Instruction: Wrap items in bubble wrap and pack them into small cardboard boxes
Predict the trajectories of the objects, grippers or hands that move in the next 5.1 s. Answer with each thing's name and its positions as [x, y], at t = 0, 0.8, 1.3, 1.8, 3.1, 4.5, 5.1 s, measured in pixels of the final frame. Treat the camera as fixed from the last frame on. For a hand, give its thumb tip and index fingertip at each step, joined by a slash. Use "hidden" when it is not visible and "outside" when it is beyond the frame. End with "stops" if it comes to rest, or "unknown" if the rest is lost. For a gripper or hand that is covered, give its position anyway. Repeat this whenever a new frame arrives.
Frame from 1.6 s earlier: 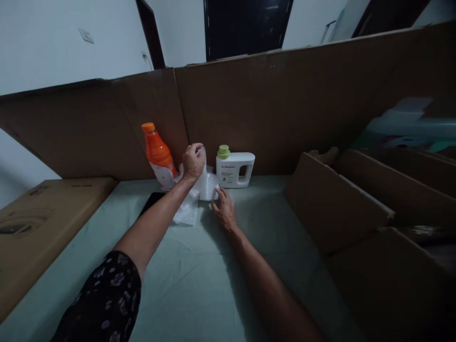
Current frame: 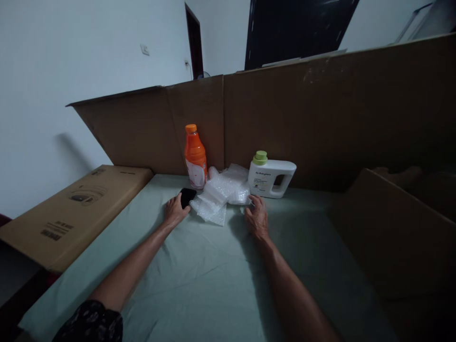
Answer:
black smartphone: [185, 199] [187, 203] [180, 211] stops
small cardboard box with snack packets: [392, 233] [392, 233] [392, 233] outside [288, 236] [280, 228] [278, 227]
left hand: [186, 205]/[180, 193] [204, 215]/[203, 201] [198, 280]/[199, 258] outside [227, 270]/[224, 231] [197, 196]/[203, 189] [211, 168]/[208, 170]
right hand: [247, 208]/[246, 197] [244, 204]/[246, 194] [234, 229]/[237, 220] unknown

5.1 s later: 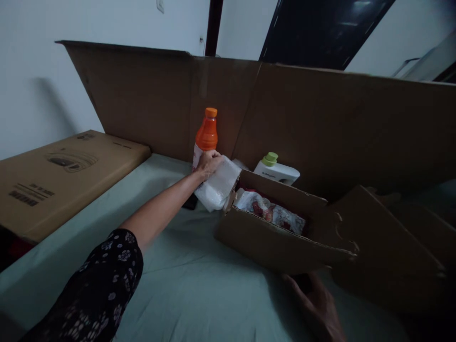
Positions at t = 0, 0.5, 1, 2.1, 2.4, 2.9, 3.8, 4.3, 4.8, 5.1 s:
small cardboard box with snack packets: [278, 226] [274, 227] [267, 227] [262, 222] stops
bubble wrap sheet: [222, 178] [179, 226] outside [179, 336] [189, 297] [190, 295] [192, 314] [187, 327] [192, 322] outside
left hand: [223, 159]/[221, 160] [163, 226]/[156, 226] outside outside outside/[152, 320] outside/[180, 328] [174, 318]/[188, 308] [168, 333]/[184, 319] [175, 311]/[187, 279] [175, 326]/[196, 292]
right hand: [284, 272]/[287, 266] [283, 272]/[286, 261] [279, 271]/[280, 261] outside [201, 333]/[198, 301] outside/[194, 330] outside outside/[189, 339] [196, 334]/[203, 316] outside/[206, 304]

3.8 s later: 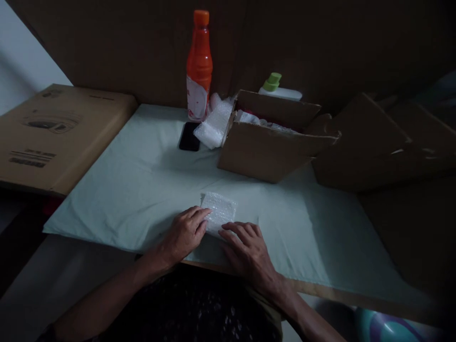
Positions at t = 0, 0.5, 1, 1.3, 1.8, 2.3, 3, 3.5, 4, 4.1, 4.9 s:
small cardboard box with snack packets: [269, 139] [269, 139] [269, 139] [269, 139] [269, 139] [279, 151] [265, 173] [269, 166] [280, 167] [300, 168] [111, 163]
bubble wrap sheet: [218, 212] [215, 219] [216, 219] [217, 225] [240, 222] [379, 168] [240, 181] [150, 168] stops
left hand: [205, 218]/[214, 211] [203, 225]/[213, 216] [204, 216]/[209, 196] [207, 222]/[218, 200] [247, 169]/[266, 138] [241, 163]/[256, 167] [228, 198]/[248, 198] [214, 190]/[216, 158] [238, 186]/[219, 158] [254, 191]/[229, 154] [114, 212]/[86, 187]
right hand: [226, 239]/[219, 232] [226, 233]/[218, 226] [222, 226]/[225, 216] [223, 232]/[227, 206] [255, 219]/[254, 214] outside/[447, 153] [255, 168]/[250, 171] [327, 147]/[316, 145] [291, 198]/[289, 194] [313, 201]/[311, 201] [177, 172]/[178, 159]

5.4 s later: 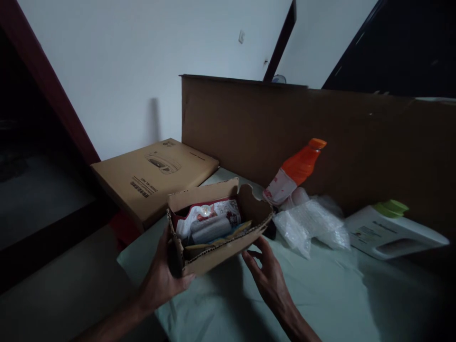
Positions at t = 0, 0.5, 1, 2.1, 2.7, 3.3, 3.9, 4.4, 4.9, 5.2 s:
small cardboard box with snack packets: [216, 228] [194, 154] [200, 146] [202, 152] stops
small cardboard box with white carton: hidden hidden hidden hidden outside [329, 341] [304, 324] [288, 314] [323, 292] [328, 284]
bubble wrap sheet: hidden hidden hidden [353, 240] [353, 240] [353, 240] [322, 233] outside outside outside
right hand: [245, 250]/[249, 232] [205, 178]/[211, 161] [221, 239]/[215, 227] outside outside outside [322, 238]/[314, 238] outside outside/[360, 340] outside

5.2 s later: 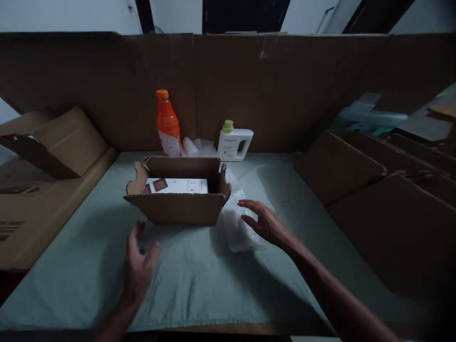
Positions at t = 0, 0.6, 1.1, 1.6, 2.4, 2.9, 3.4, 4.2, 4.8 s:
bubble wrap sheet: [239, 223] [240, 226] [234, 234] [236, 247] [235, 265] [233, 243] [233, 243] [228, 274] [299, 238]
bubble wrap sheet: [231, 178] [237, 171] [235, 167] [234, 164] [253, 216] [319, 214] [264, 230] [257, 194] [257, 194]
left hand: [160, 239]/[145, 222] [230, 261]/[236, 251] [220, 265]/[225, 270] [217, 277]/[225, 278] [218, 302]/[228, 279] [271, 263]/[270, 261] [260, 274]/[238, 240] [201, 273]/[192, 250] [271, 221]/[293, 210]
right hand: [240, 213]/[233, 202] [243, 173]/[241, 169] [266, 278]/[249, 242] [237, 164]/[235, 166] [272, 203]/[266, 207] [391, 176]/[386, 181] [272, 172]/[270, 171] [235, 320]/[224, 324] [328, 302]/[314, 302]

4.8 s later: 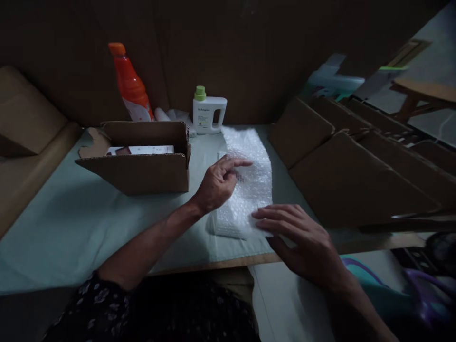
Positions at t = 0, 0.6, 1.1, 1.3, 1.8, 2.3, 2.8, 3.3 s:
bubble wrap sheet: [246, 181] [229, 200] [228, 202] [228, 197] [231, 197] [228, 207] [222, 214] [221, 209]
bubble wrap sheet: [222, 217] [222, 217] [222, 217] [227, 162] [230, 162] [228, 172] [220, 182] [221, 185]
left hand: [231, 176]/[250, 164] [220, 188]/[232, 184] [213, 196]/[222, 185] [206, 230]/[226, 210] [217, 218]/[221, 201] [213, 235]/[224, 222] [215, 238]/[221, 222] [213, 225]/[215, 208]
right hand: [265, 228]/[254, 229] [237, 234]/[230, 234] [235, 237]/[227, 234] [236, 229]/[230, 228] [246, 240]/[240, 232] [240, 236]/[232, 230] [237, 235]/[229, 228] [230, 227]/[224, 217]

